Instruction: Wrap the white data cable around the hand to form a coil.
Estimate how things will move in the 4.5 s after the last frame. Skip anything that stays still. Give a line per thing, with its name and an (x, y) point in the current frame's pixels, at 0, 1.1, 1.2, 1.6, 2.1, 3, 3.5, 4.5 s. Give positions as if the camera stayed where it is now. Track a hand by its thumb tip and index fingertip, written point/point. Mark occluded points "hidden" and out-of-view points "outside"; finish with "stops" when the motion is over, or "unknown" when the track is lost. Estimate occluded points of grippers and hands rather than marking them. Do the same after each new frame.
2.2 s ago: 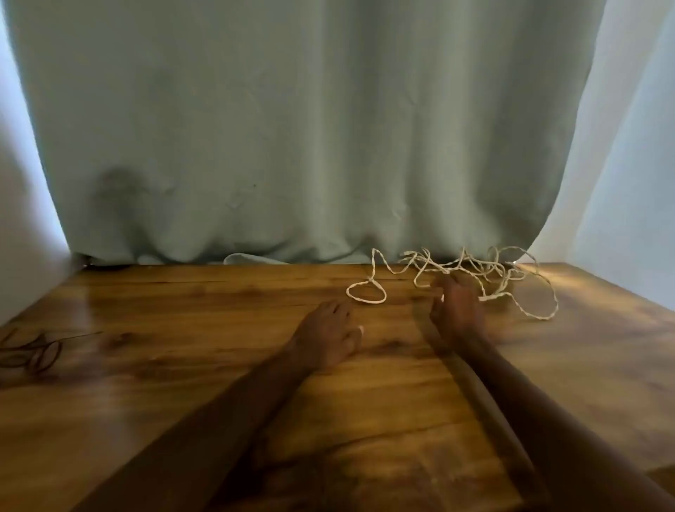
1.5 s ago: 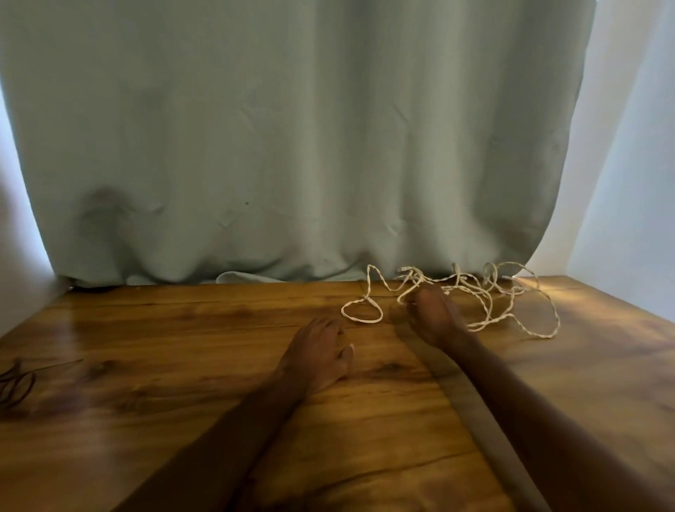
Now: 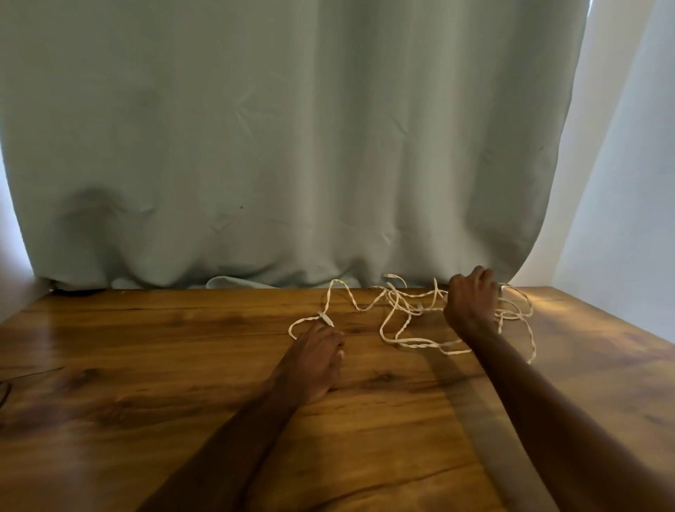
smooth white data cable: (448, 311) (404, 285) (379, 292) (311, 281) (326, 243) (311, 261) (284, 274) (238, 276)
left hand: (342, 350)/(345, 338) (328, 330)/(328, 300) (323, 320)/(313, 278) (281, 267)/(274, 276) (202, 236)/(200, 254) (311, 296)/(307, 273) (270, 272)/(280, 282) (269, 280)/(274, 282)
right hand: (457, 301)/(463, 290) (385, 246)/(375, 258) (374, 284)/(366, 288) (341, 294)/(338, 299) (437, 289)/(439, 303) (320, 273)/(313, 267) (312, 278)/(310, 264) (279, 292)/(261, 302)

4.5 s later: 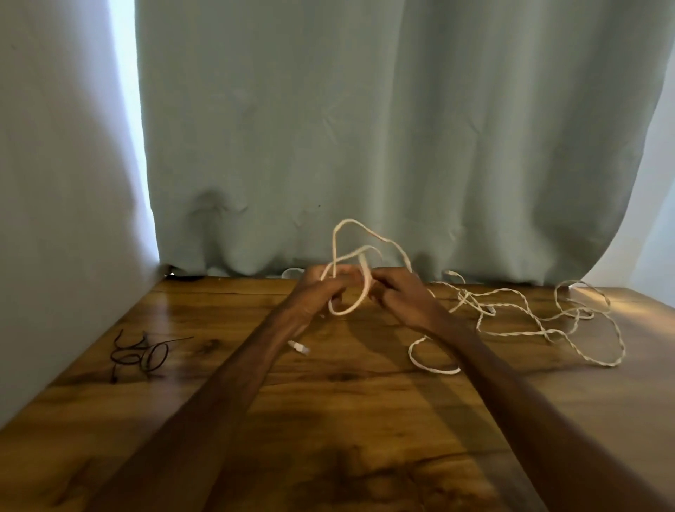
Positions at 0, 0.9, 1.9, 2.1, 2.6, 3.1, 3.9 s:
smooth white data cable: (356, 266) (334, 271) (348, 295) (362, 298) (368, 317) (382, 336) (409, 334)
twisted cream cable: (512, 320) (524, 320) stops
left hand: (367, 271)/(365, 273) (329, 263)/(333, 261) (351, 272)/(363, 280) (354, 277)/(360, 277) (341, 269)/(334, 277) (351, 276)/(346, 291) (340, 287)/(326, 302)
right hand: (369, 282)/(355, 290) (401, 341)/(418, 323) (353, 311)/(361, 295) (384, 307)/(378, 303) (411, 321)/(434, 267) (357, 283)/(348, 287) (341, 302)/(328, 279)

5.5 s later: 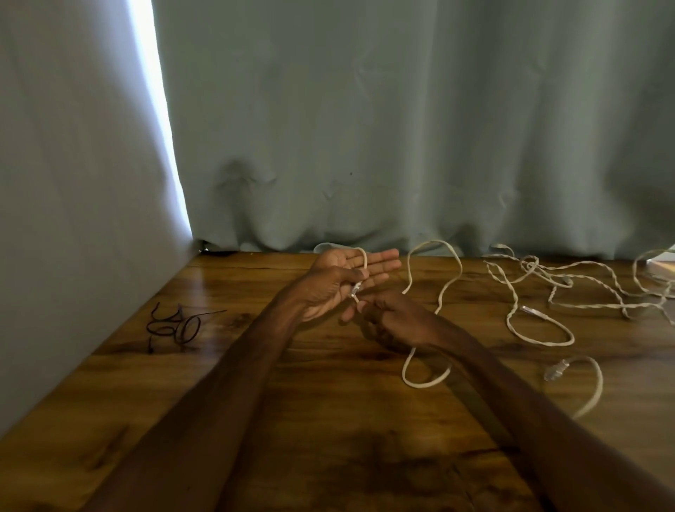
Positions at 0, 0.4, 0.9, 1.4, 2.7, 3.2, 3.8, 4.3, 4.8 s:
smooth white data cable: (427, 306) (447, 305) (465, 299) (424, 301) (408, 312) (402, 314) (426, 320) (407, 343) (407, 331)
left hand: (369, 277)/(385, 263) (393, 254)/(418, 261) (419, 281)/(443, 266) (357, 282)/(372, 253) (366, 263)/(375, 255) (342, 259)/(352, 246) (398, 249)/(392, 288) (385, 248)/(402, 255) (365, 256)/(377, 254)
right hand: (361, 301)/(348, 317) (394, 286)/(384, 296) (396, 298)/(394, 298) (371, 311)/(371, 332) (363, 306)/(365, 331) (376, 287)/(378, 312) (410, 247)/(404, 261) (370, 296)/(365, 312) (364, 300)/(361, 323)

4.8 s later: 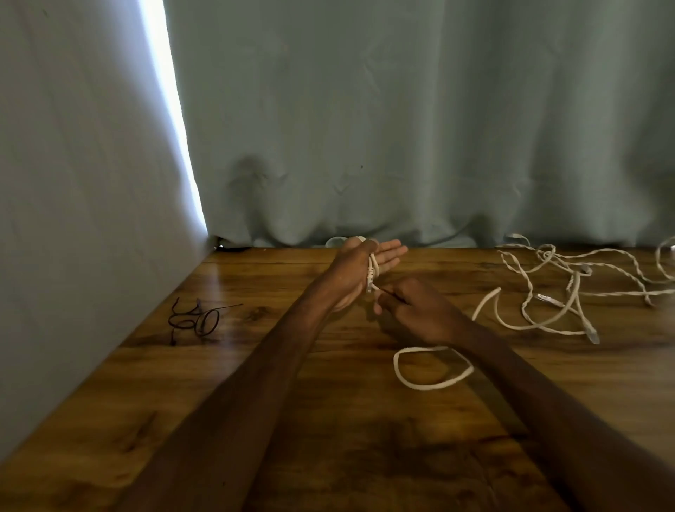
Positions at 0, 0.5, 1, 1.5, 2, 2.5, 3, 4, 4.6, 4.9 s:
smooth white data cable: (422, 322) (418, 300) (410, 294) (389, 285) (369, 274) (364, 274) (371, 279) (410, 275) (411, 270) (395, 266)
left hand: (378, 248)/(391, 246) (391, 267)/(391, 288) (407, 263)/(386, 292) (396, 246)/(416, 247) (366, 242)/(377, 235) (367, 242)/(375, 235) (382, 251)/(393, 243) (421, 237)/(444, 275) (440, 256)/(470, 259) (416, 247)/(436, 243)
right hand: (378, 291)/(376, 314) (402, 270)/(395, 282) (408, 262)/(405, 274) (391, 291)/(391, 305) (384, 272)/(374, 288) (393, 264)/(400, 287) (401, 260)/(381, 275) (428, 234)/(425, 263) (439, 240)/(427, 255) (403, 272)/(400, 294)

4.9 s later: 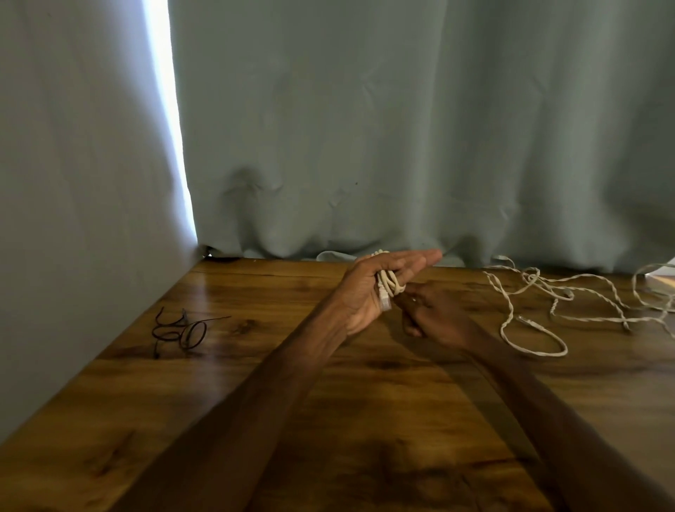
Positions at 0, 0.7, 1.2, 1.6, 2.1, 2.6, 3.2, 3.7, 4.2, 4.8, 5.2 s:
smooth white data cable: (388, 283) (360, 280) (390, 293) (405, 299) (386, 299) (370, 289) (356, 295) (396, 296) (397, 293) (373, 290) (354, 272)
left hand: (410, 265)/(429, 262) (370, 263)/(375, 269) (394, 264)/(406, 303) (429, 271)/(437, 327) (410, 275)/(432, 302) (384, 268)/(398, 272) (360, 276)/(369, 278) (410, 261)/(424, 310) (419, 264)/(426, 296) (380, 242)/(396, 258) (373, 246)/(382, 261)
right hand: (395, 289)/(392, 311) (385, 308)/(384, 323) (410, 273)/(406, 286) (426, 260)/(416, 267) (412, 284)/(395, 291) (377, 318)/(369, 326) (387, 298)/(383, 321) (416, 265)/(408, 276) (408, 290)/(396, 294) (362, 341)/(355, 353) (358, 335)/(347, 348)

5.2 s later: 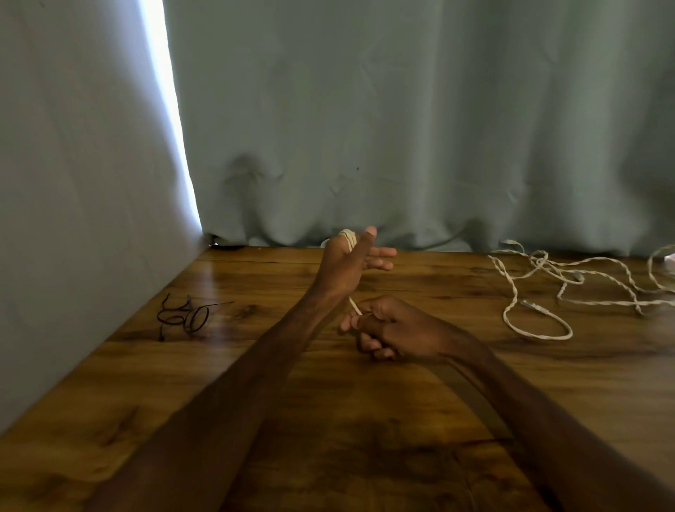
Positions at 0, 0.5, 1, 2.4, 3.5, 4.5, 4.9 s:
smooth white data cable: (351, 257) (357, 274) (373, 287) (384, 288) (384, 301) (391, 284) (313, 289)
left hand: (370, 230)/(380, 245) (382, 261)/(372, 291) (385, 242)/(412, 311) (394, 251)/(382, 280) (372, 238)/(370, 267) (392, 252)/(389, 271) (302, 254)/(310, 276)
right hand: (356, 317)/(345, 330) (373, 307)/(371, 325) (400, 269)/(391, 261) (403, 258)/(383, 274) (391, 266)/(387, 292) (405, 257)/(391, 273) (341, 272)/(336, 286)

